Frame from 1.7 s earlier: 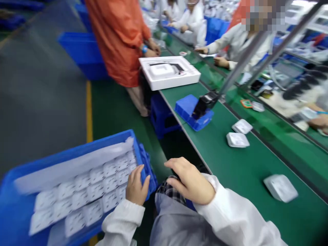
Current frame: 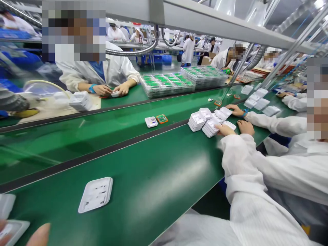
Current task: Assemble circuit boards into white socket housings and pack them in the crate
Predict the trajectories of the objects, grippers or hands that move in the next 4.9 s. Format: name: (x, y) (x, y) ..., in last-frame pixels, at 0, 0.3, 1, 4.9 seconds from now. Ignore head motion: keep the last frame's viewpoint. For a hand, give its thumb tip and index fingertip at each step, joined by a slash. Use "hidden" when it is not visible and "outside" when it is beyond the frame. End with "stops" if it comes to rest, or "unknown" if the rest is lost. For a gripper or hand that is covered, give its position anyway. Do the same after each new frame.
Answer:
stack of white socket housings: (211, 127) (208, 131) (156, 181) hidden
right hand: (217, 124)/(217, 124) (209, 132)/(209, 131) (160, 185)/(157, 163) unknown

